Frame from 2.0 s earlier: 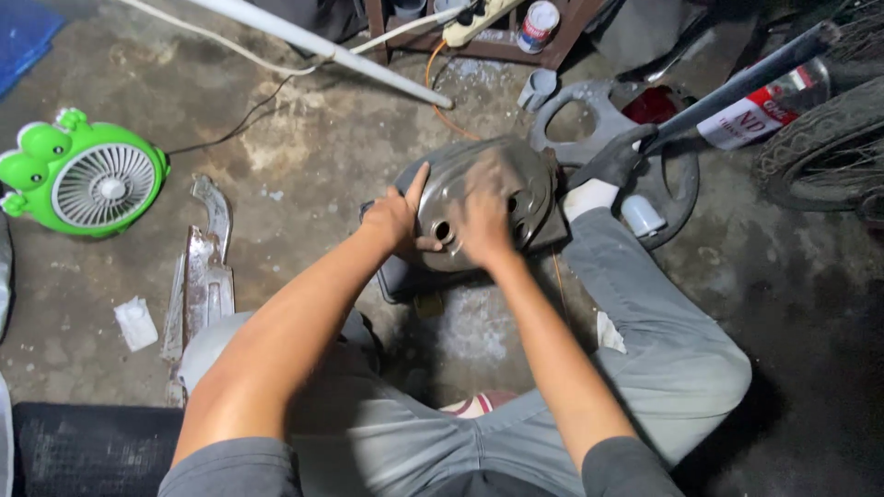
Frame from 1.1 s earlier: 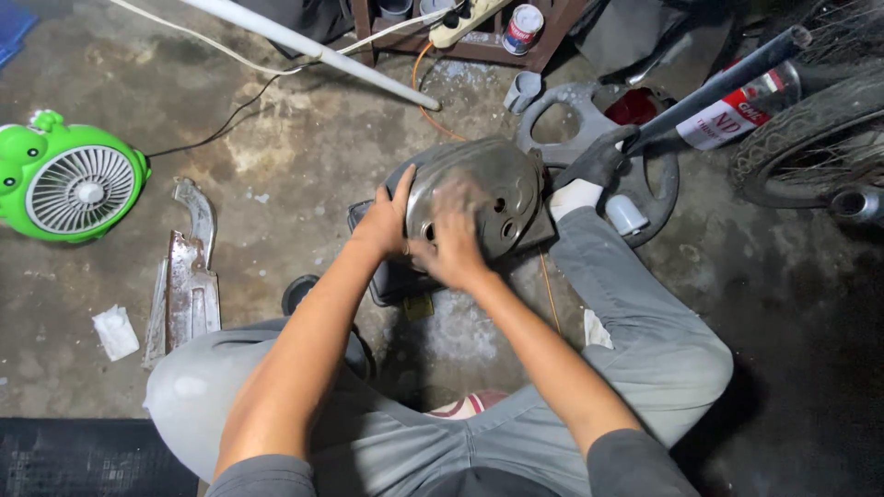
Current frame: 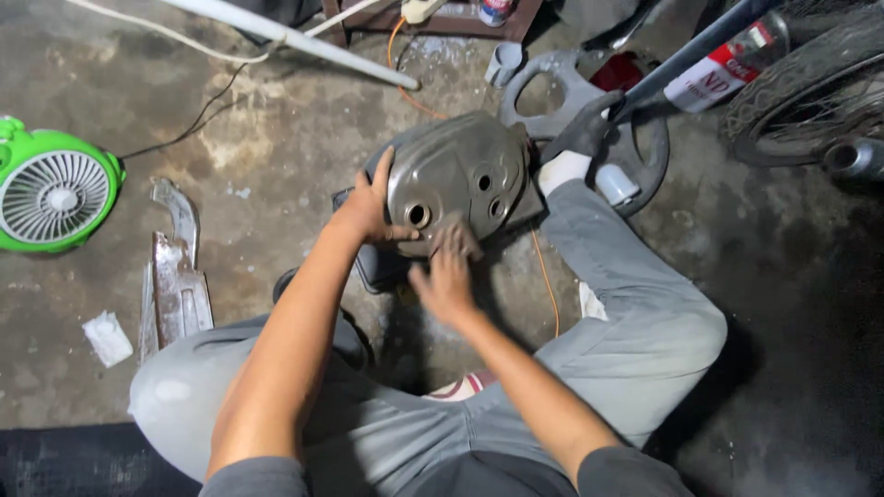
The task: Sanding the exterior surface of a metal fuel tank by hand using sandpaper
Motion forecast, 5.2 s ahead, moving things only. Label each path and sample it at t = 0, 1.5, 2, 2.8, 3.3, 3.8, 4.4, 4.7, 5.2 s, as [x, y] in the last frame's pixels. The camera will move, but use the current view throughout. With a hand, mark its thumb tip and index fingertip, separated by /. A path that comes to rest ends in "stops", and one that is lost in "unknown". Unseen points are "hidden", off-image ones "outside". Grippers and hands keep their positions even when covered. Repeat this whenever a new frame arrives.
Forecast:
brown folded sandpaper: [457, 239] [483, 237] [502, 214] [492, 216] [485, 224] [499, 211] stops
right hand: [413, 268]/[439, 231] [436, 265]/[461, 230] [456, 220]/[478, 212] [458, 225]/[474, 207] [448, 232]/[464, 217] [456, 224]/[473, 211] [445, 235]/[467, 219] [453, 223]/[471, 210] [452, 231]/[473, 217]

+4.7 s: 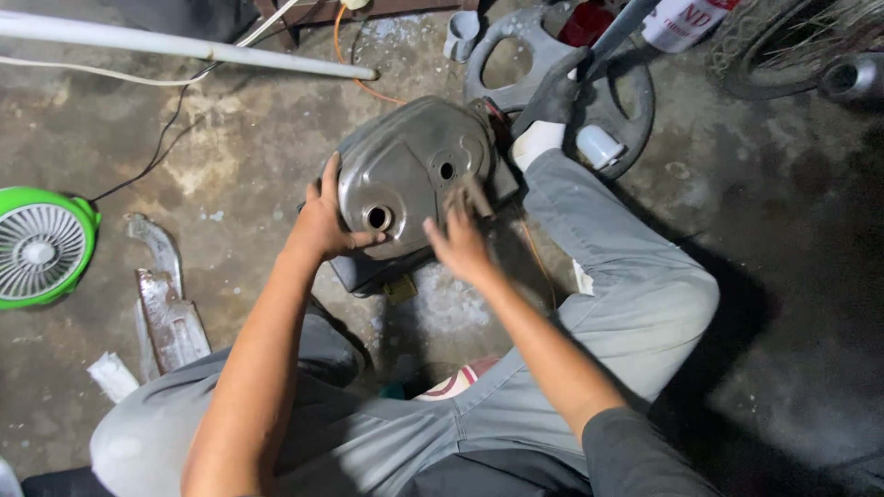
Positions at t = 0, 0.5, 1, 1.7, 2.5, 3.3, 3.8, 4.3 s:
brown folded sandpaper: [468, 197] [468, 199] [459, 204] [475, 201] [462, 210] [470, 214] [470, 223] [471, 223]
right hand: [420, 215]/[441, 197] [422, 223]/[446, 204] [415, 244]/[438, 203] [432, 221]/[456, 193] [418, 232]/[440, 203] [422, 230]/[452, 206] [419, 238]/[452, 218] [420, 238]/[453, 219]

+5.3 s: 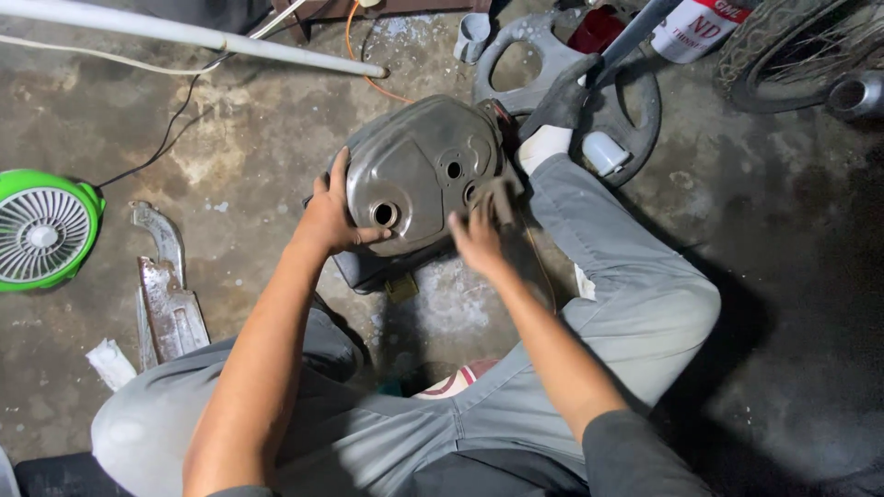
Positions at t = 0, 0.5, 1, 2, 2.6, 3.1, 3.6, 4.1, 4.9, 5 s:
brown folded sandpaper: [497, 197] [496, 195] [492, 202] [509, 188] [503, 193] [511, 167] [505, 162] [494, 201] [482, 218] [477, 223]
right hand: [447, 213]/[469, 206] [448, 209]/[470, 190] [451, 213]/[471, 198] [463, 202]/[484, 188] [459, 210]/[488, 186] [463, 184]/[496, 158] [453, 177]/[488, 151] [436, 223]/[475, 194] [429, 227]/[463, 203] [429, 238]/[459, 215]

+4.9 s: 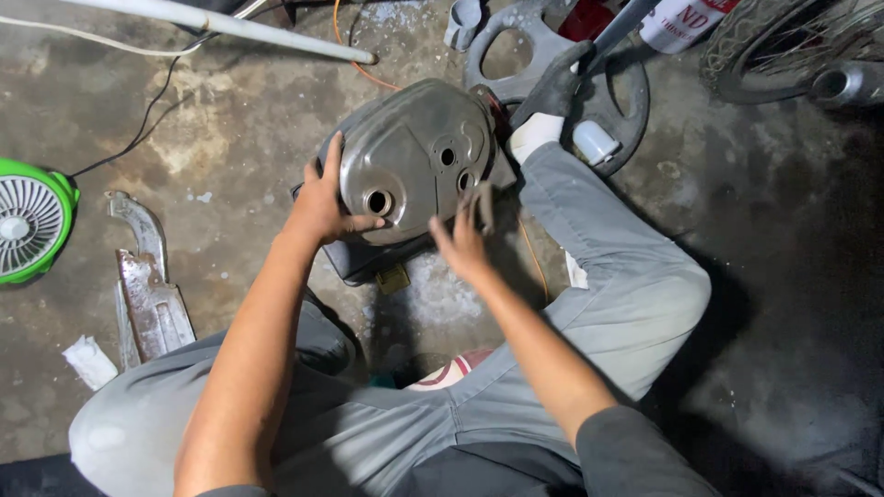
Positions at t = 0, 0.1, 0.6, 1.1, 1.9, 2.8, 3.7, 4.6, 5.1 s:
brown folded sandpaper: [478, 207] [472, 212] [500, 178] [495, 179] [505, 161] [487, 173] [479, 189] [459, 106] [463, 112]
right hand: [424, 217]/[458, 192] [424, 228]/[454, 205] [450, 181]/[482, 169] [439, 185]/[474, 170] [450, 154]/[485, 153] [433, 183]/[466, 163] [423, 207]/[460, 178] [404, 133]/[431, 107] [401, 123]/[442, 108]

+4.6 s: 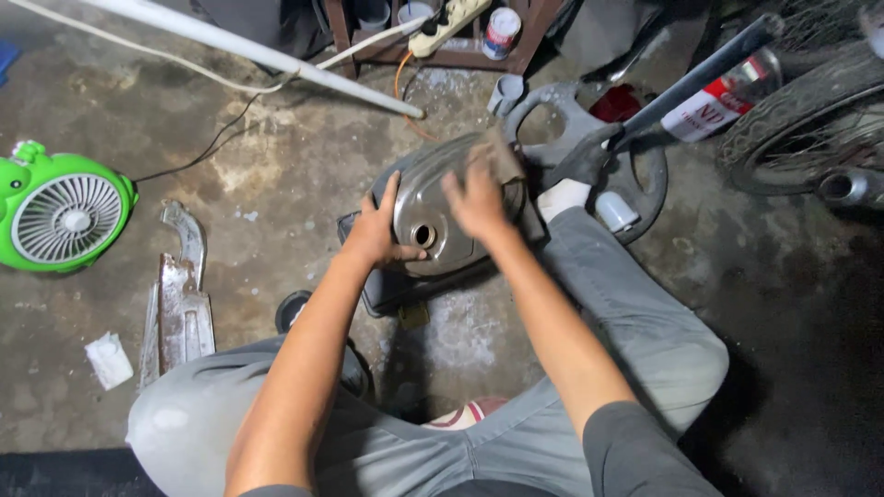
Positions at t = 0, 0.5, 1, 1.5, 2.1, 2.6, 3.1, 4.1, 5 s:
brown folded sandpaper: [497, 157] [502, 163] [476, 183] [477, 170] [467, 166] [428, 193] [462, 147] [441, 171] [455, 163]
left hand: [424, 256]/[394, 174] [429, 251]/[398, 170] [425, 254]/[394, 174] [431, 260]/[391, 181] [408, 267]/[395, 221] [403, 251]/[402, 216] [402, 248]/[397, 228] [403, 256]/[398, 238] [402, 259]/[396, 238]
right hand: [445, 175]/[470, 155] [448, 166]/[480, 158] [420, 213]/[454, 174] [436, 202]/[455, 165] [444, 218]/[443, 173] [427, 242]/[414, 225] [454, 176]/[448, 159] [427, 224]/[423, 200] [463, 180]/[451, 166]

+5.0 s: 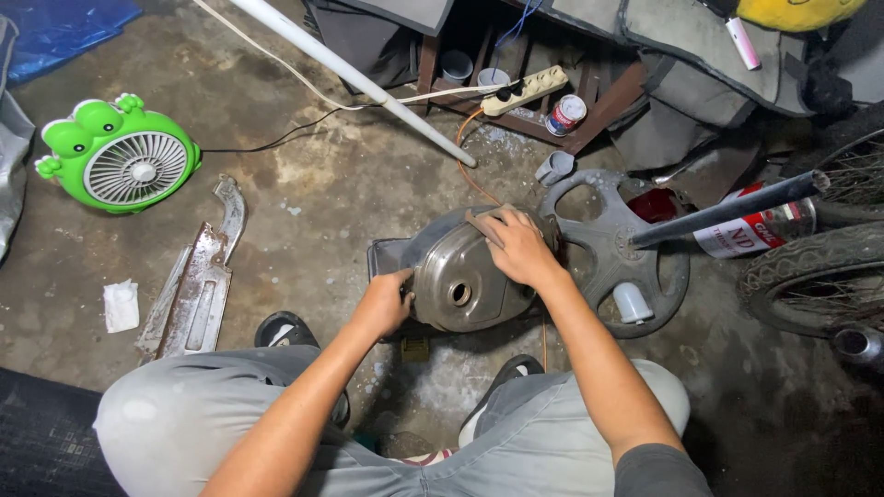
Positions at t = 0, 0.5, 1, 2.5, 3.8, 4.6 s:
brown folded sandpaper: [486, 224] [493, 221] [477, 234] [499, 222] [490, 225] [464, 240]
left hand: [411, 296]/[412, 274] [413, 294]/[414, 272] [412, 295]/[413, 273] [410, 294]/[410, 270] [408, 290]/[408, 265] [404, 280]/[404, 257]
right hand: [489, 241]/[481, 225] [493, 242]/[480, 221] [452, 263]/[450, 237] [486, 236]/[487, 215] [477, 237]/[476, 215] [447, 259]/[446, 231]

